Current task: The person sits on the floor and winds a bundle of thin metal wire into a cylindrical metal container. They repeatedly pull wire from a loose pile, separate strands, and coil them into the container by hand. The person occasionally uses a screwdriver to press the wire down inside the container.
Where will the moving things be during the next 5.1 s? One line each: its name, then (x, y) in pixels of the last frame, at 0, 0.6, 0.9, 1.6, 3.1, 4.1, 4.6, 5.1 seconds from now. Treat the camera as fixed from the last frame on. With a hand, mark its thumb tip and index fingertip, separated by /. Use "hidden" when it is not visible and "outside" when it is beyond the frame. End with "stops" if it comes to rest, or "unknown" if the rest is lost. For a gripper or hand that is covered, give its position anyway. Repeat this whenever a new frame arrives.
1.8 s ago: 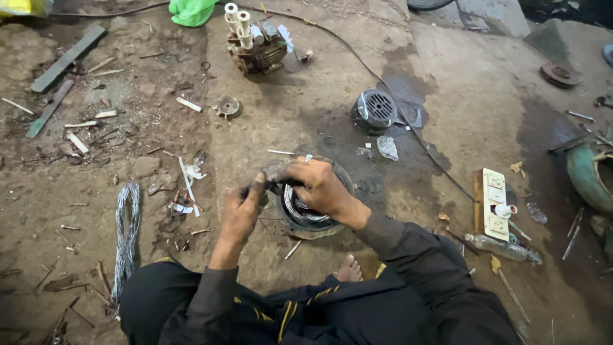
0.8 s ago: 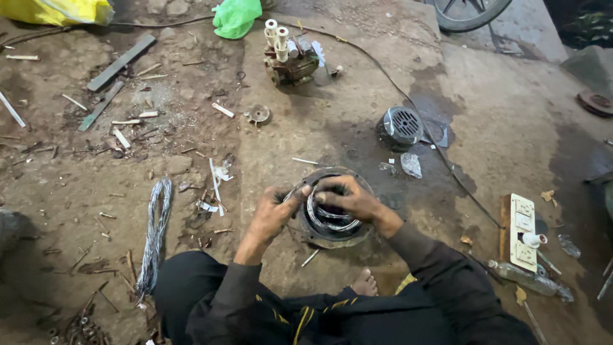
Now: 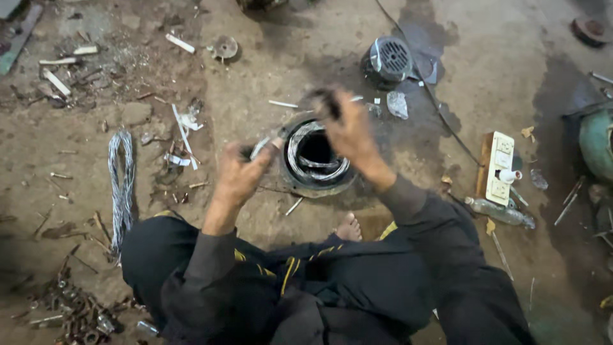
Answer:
bundle of thin metal wire: (259, 149) (241, 137) (248, 149) (226, 140) (223, 129) (231, 122) (219, 127) (220, 130)
left hand: (276, 147)/(267, 165) (237, 126)/(244, 145) (255, 143)/(250, 143) (235, 134)/(226, 140) (236, 122)/(227, 128) (242, 116)/(233, 119) (239, 121)/(227, 132) (243, 132)/(223, 127)
right hand: (317, 112)/(319, 96) (315, 158)/(317, 151) (312, 159)/(315, 154) (313, 164)/(313, 156) (316, 153)/(319, 147) stops

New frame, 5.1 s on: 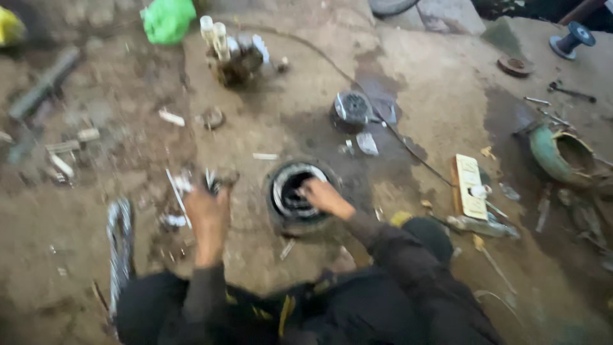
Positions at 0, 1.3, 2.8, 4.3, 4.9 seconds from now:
bundle of thin metal wire: (210, 181) (200, 175) (227, 186) (237, 176) (230, 178)
left hand: (229, 180)/(212, 179) (216, 164)/(218, 171) (231, 184)/(230, 199) (240, 168)/(240, 174) (234, 169)/(231, 173)
right hand: (297, 191)/(299, 191) (354, 102)/(357, 108) (296, 204)/(300, 198) (308, 201)/(307, 199) (310, 192)/(309, 189)

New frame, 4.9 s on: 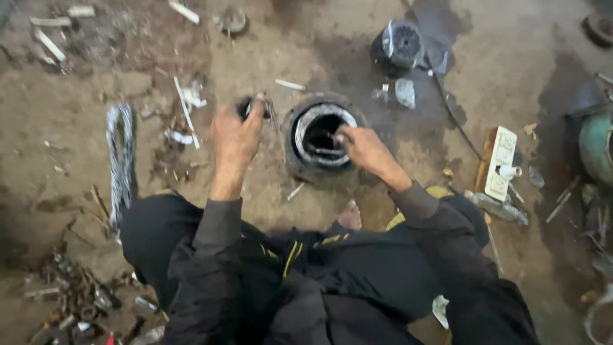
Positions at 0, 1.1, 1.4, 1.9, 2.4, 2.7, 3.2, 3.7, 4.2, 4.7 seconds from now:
bundle of thin metal wire: (253, 107) (243, 116) (243, 113) (246, 110) (248, 107) (248, 104) (252, 104) (257, 93) (254, 98) (268, 116)
loose metal wire strands: hidden hidden hidden hidden hidden hidden hidden hidden (370, 145) (406, 143)
left hand: (260, 98)/(255, 100) (253, 105)/(250, 126) (256, 106)/(243, 130) (248, 113)/(250, 120) (249, 110)/(249, 112) (251, 105)/(251, 107) (252, 106)/(248, 100) (261, 97)/(256, 94) (257, 104)/(254, 102) (270, 120)/(274, 122)
right hand: (339, 140)/(338, 136) (333, 119)/(336, 107) (326, 153)/(327, 144) (326, 144)/(327, 137) (321, 140)/(320, 138) (325, 139)/(324, 137) (335, 147)/(334, 144) (344, 147)/(346, 143) (387, 126)/(381, 125) (461, 133)/(455, 130)

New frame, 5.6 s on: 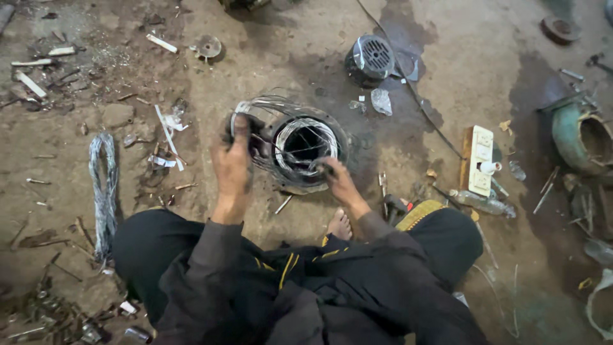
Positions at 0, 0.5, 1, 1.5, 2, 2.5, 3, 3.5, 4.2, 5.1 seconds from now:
bundle of thin metal wire: (243, 113) (220, 102) (119, 67) (73, 26) (243, 47) (263, 43) (243, 54) (263, 70) (245, 96) (196, 101)
loose metal wire strands: (311, 165) (316, 151) (342, 141) (361, 69) (292, 64) hidden hidden hidden hidden hidden
left hand: (241, 118)/(258, 125) (211, 91)/(220, 100) (89, 25)/(108, 61) (88, 4)/(113, 33) outside/(249, 63) (274, 34)/(259, 63) (266, 46)/(250, 70) (238, 103)/(246, 116) (233, 92)/(235, 101) (186, 97)/(198, 118)
right hand: (316, 164)/(313, 157) (317, 152)/(315, 146) (351, 147)/(344, 139) (426, 85)/(412, 77) (331, 67)/(321, 68) (291, 90)/(301, 22) (271, 75)/(274, 84) (286, 94)/(291, 111) (294, 129)/(306, 90) (309, 160)/(310, 154)

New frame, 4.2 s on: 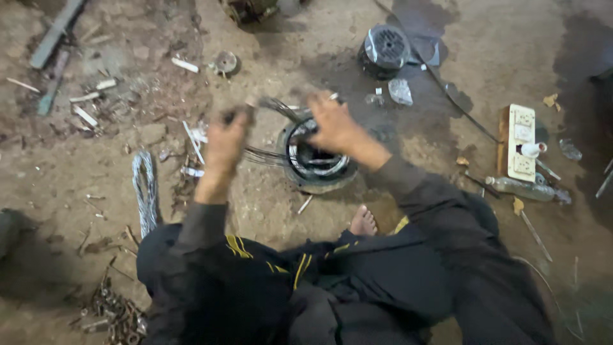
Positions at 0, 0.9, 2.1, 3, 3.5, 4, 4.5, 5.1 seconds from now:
bundle of thin metal wire: (257, 105) (215, 115) (219, 109) (251, 120) (232, 114) (244, 117) (242, 116) (239, 115)
left hand: (244, 104)/(248, 111) (206, 113)/(219, 129) (215, 104)/(230, 120) (241, 111)/(255, 128) (244, 117)/(252, 129) stops
right hand: (305, 130)/(313, 93) (327, 158)/(328, 152) (315, 143)/(319, 139) (312, 87)/(313, 74) (331, 163)/(331, 159) (322, 171)/(320, 164) (321, 162)/(320, 158) (315, 162)/(317, 164)

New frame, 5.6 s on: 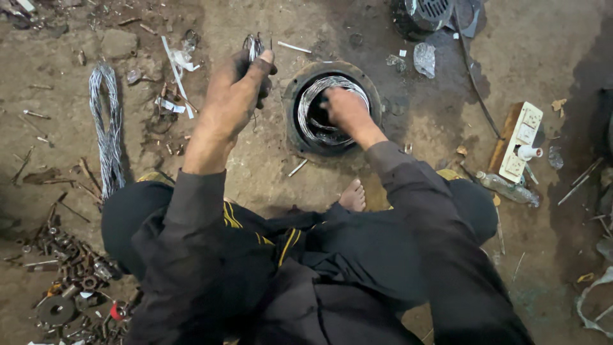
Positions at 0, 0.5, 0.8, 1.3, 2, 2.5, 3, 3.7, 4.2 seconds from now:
bundle of thin metal wire: (254, 49) (255, 51) (258, 50) (259, 53) (286, 40) (273, 37) (270, 35) (273, 36) (268, 40)
left hand: (267, 57)/(270, 72) (267, 57)/(270, 75) (272, 56)/(275, 73) (271, 59)/(274, 74) (298, 44)/(298, 62) (288, 41)/(288, 60) (286, 38)/(287, 57) (290, 38)/(289, 56) (283, 43)/(284, 65)
right hand: (318, 106)/(325, 99) (338, 110)/(334, 100) (339, 113)/(335, 104) (335, 109)/(332, 101) (335, 113)/(337, 100) (330, 109)/(336, 107) (340, 113)/(346, 117) (350, 111)/(353, 114) (516, 68)/(496, 70)

